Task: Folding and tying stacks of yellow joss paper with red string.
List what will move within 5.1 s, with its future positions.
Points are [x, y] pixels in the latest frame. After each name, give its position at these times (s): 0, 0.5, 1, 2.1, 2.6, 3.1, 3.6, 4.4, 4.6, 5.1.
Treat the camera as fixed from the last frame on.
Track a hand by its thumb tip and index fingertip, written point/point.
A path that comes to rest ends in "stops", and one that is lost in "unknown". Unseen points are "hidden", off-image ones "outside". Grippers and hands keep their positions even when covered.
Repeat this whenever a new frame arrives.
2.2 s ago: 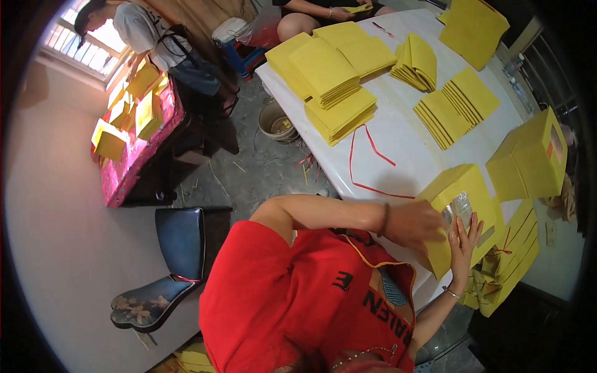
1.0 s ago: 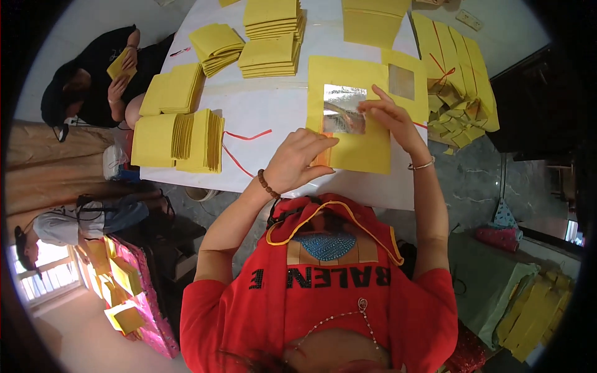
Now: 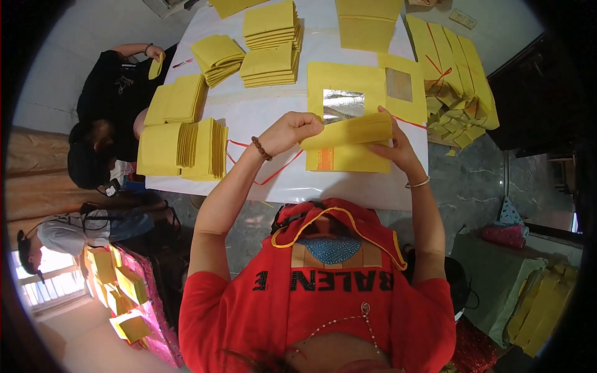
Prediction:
bunch of yellow joss paper with silver foil: [347, 117] [349, 117] [349, 118] [346, 113] [370, 102] [370, 100] [368, 98] [390, 82] [390, 65] [266, 131]
red string: [262, 183] [262, 183] [262, 183] [262, 183] [266, 179] [324, 183] [297, 149] [316, 125] [287, 187] [287, 187]
left hand: [322, 127]/[321, 136] [319, 129]/[319, 139] [319, 137]/[326, 133] [317, 149]/[335, 125] [269, 166]/[259, 151] [351, 211]/[361, 204] [298, 154]/[310, 156] [332, 129]/[340, 130] [320, 160]/[315, 139] [263, 165]/[263, 155]
right hand: [373, 149]/[372, 117] [373, 147]/[374, 116] [376, 142]/[372, 120] [376, 143]/[366, 132] [397, 118]/[394, 113] [394, 117]/[391, 114] [390, 119]/[385, 113] [408, 101]/[402, 101] [416, 87]/[410, 85] [290, 155]/[284, 142]

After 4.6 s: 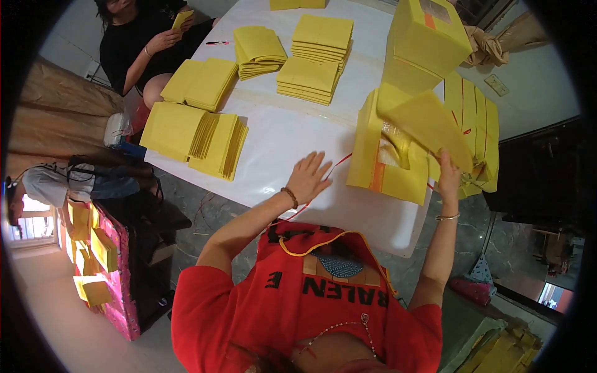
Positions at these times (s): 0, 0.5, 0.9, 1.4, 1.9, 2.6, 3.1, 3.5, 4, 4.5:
bunch of yellow joss paper with silver foil: [424, 121] [289, 147] [292, 174] [291, 176] [293, 173] [296, 164] [300, 163] [296, 172] [297, 165] [299, 159]
left hand: [330, 187]/[331, 165] [274, 177]/[277, 167] [265, 191]/[276, 180] [267, 198]/[279, 189] [267, 196]/[281, 181] [276, 154]/[278, 147] [265, 176]/[278, 158] [266, 189]/[279, 180] [269, 182]/[273, 177] [273, 163]/[269, 163]
right hand: [441, 150]/[436, 145] [309, 181]/[308, 167] [312, 198]/[305, 191] [320, 190]/[323, 174] [322, 192]/[323, 172] [326, 189]/[322, 169] [322, 184]/[320, 170] [329, 192]/[330, 178] [318, 187]/[316, 181] [317, 167]/[322, 166]

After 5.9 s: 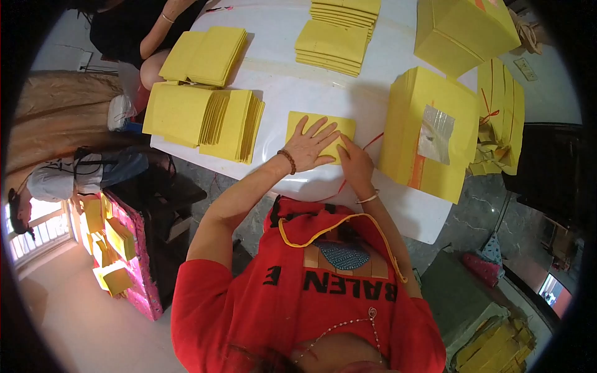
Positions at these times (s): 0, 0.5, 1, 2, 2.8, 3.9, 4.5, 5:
bunch of yellow joss paper with silver foil: [321, 138] [332, 127] [333, 127] [321, 134] [354, 33] [343, 41] stops
left hand: [332, 159]/[338, 133] [319, 157]/[329, 135] [309, 141]/[308, 118] [318, 165]/[324, 137] [328, 53]/[342, 34] [322, 66]/[340, 44] [323, 63]/[339, 42] [327, 68]/[341, 45]
right hand: [339, 149]/[344, 136] [313, 148]/[323, 125] [305, 149]/[317, 125] [326, 149]/[335, 127] [343, 158]/[352, 138] [339, 156]/[343, 146] stops

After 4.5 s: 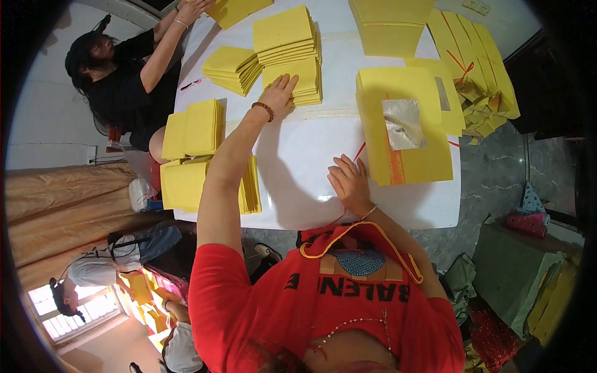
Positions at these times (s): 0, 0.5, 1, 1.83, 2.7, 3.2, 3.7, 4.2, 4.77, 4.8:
left hand: [291, 102]/[296, 77] [296, 105]/[299, 79] [289, 103]/[297, 77] [386, 182]/[393, 167] [383, 149]/[378, 147] [383, 151]/[386, 144] [387, 186]/[406, 158] [390, 183]/[402, 162] [395, 178]/[395, 164] [395, 176]/[394, 164]
right hand: [332, 179]/[334, 170] [333, 178]/[334, 169] [347, 219]/[338, 200] [428, 132]/[416, 135] [434, 166]/[420, 146] [431, 153]/[421, 139] [430, 154]/[422, 142] [431, 154]/[424, 144] stops

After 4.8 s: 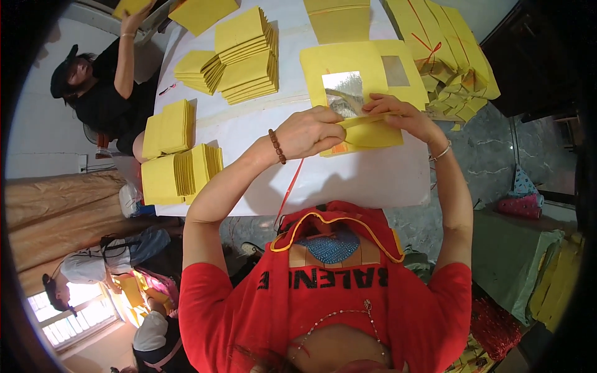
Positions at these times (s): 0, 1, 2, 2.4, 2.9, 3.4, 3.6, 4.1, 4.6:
bunch of yellow joss paper with silver foil: [347, 93] [342, 92] [266, 171] [269, 164] [270, 163] [270, 163] [269, 163] [264, 164] [264, 165]
left hand: [339, 148]/[338, 137] [313, 122]/[322, 104] [262, 200]/[263, 190] [257, 178]/[253, 177] [253, 176]/[250, 178] [253, 176]/[248, 175] [253, 176]/[246, 175] [280, 174]/[274, 155] [290, 179]/[282, 155]
right hand: [384, 125]/[372, 112] [378, 109]/[366, 94] [297, 184]/[292, 176] [288, 165]/[292, 145] [288, 166]/[291, 153] [286, 167]/[289, 151] [286, 167]/[288, 151] [288, 166]/[288, 151] [277, 167]/[274, 150]

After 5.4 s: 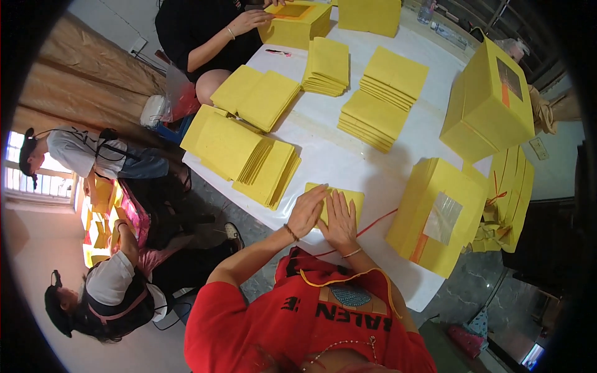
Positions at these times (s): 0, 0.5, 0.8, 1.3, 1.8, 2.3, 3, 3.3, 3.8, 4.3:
bunch of yellow joss paper with silver foil: [334, 207] [332, 207] [334, 210] [334, 213] [336, 214] [401, 127] [384, 117] stops
left hand: [320, 207]/[326, 191] [324, 230]/[324, 202] [326, 229]/[325, 201] [324, 227]/[329, 202] [325, 218]/[338, 203] [363, 119]/[385, 111] [371, 130]/[375, 114] [371, 133]/[381, 121] [372, 133]/[383, 120] [403, 149]/[410, 135]
right hand: [320, 218]/[332, 195] [316, 220]/[330, 196] [328, 219]/[339, 198] [335, 217]/[347, 196] [353, 211]/[362, 194] [356, 215]/[361, 203] [353, 215]/[354, 210] [353, 215]/[354, 210] [352, 216]/[353, 209] [433, 272]/[433, 257]

